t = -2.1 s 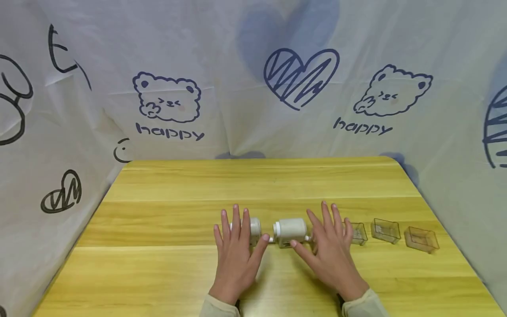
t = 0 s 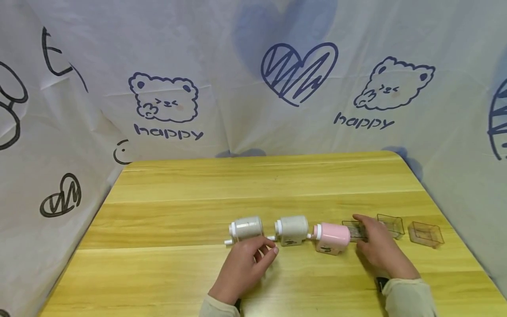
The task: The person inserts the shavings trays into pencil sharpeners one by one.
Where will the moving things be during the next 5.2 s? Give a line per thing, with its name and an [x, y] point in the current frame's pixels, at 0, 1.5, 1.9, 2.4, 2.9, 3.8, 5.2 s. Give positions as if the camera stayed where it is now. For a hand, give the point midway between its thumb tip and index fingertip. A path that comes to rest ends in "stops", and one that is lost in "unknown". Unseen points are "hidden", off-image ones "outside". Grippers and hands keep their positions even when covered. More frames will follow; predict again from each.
clear grey shavings tray: [355, 231] [309, 231] [294, 250] [291, 263] stops
left hand: [274, 244] [273, 245] [271, 244] [270, 243] [270, 242] [268, 236] [246, 223]
right hand: [348, 225] [307, 229] [294, 245] [290, 257] stops

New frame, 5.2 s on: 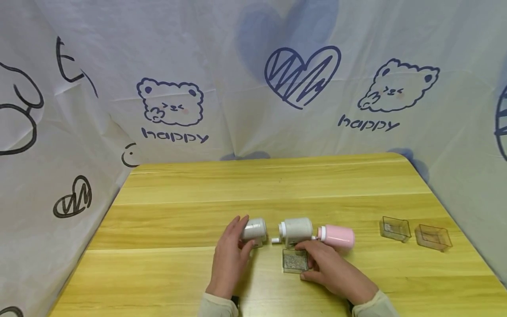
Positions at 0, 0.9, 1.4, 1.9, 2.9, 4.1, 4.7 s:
grey pencil sharpener: [253, 232] [257, 246] [260, 257] [259, 257] [265, 259] stops
left hand: [250, 225] [254, 239] [256, 250] [258, 251] stops
right hand: [294, 256] [294, 256] [294, 256] [294, 256] [293, 254] [285, 256] [283, 256]

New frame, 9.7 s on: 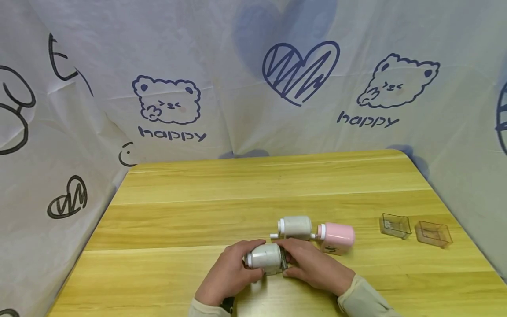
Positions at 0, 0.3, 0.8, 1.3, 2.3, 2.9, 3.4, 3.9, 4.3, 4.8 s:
grey pencil sharpener: [265, 259] [265, 259] [265, 258] [265, 258] [265, 258] [265, 258] [265, 258] [265, 258] [263, 253] [253, 233]
left hand: [262, 251] [263, 251] [262, 251] [263, 251] [263, 251] [263, 251] [263, 251] [263, 251] [259, 245] [244, 227]
right hand: [275, 252] [275, 251] [273, 251] [272, 251] [271, 251] [269, 251] [269, 252] [267, 253] [279, 249] [315, 232]

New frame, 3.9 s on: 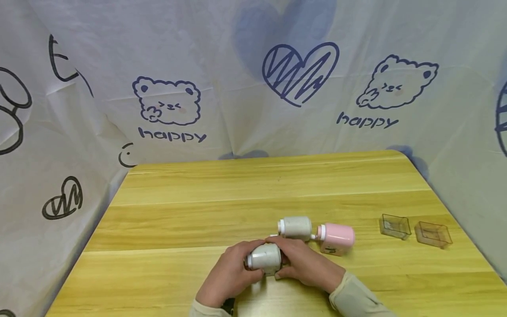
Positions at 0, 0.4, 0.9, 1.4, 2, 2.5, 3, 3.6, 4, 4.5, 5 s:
grey pencil sharpener: [265, 259] [264, 254] [253, 234] [250, 230] stops
clear grey shavings tray: [394, 226] [394, 226] [394, 226] [394, 226] [394, 226] [387, 227] [385, 227] [386, 227] [386, 227] [382, 224] [373, 213]
left hand: [264, 252] [259, 246] [244, 228] [241, 220] [262, 236] [265, 238] [266, 240] stops
right hand: [267, 254] [279, 250] [315, 233] [362, 208] [370, 220] [377, 218] [383, 221] [384, 221] [384, 221] [373, 216] [367, 208]

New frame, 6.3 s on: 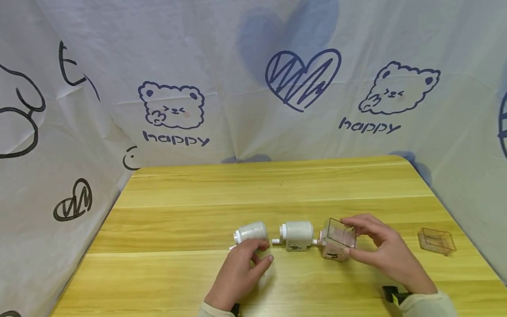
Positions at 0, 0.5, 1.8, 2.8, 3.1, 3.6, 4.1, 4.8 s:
clear grey shavings tray: [341, 235] [326, 246] [303, 277] stops
left hand: [269, 247] [270, 246] [274, 243] [280, 237] [284, 234] stops
right hand: [338, 230] [325, 241] [301, 269] stops

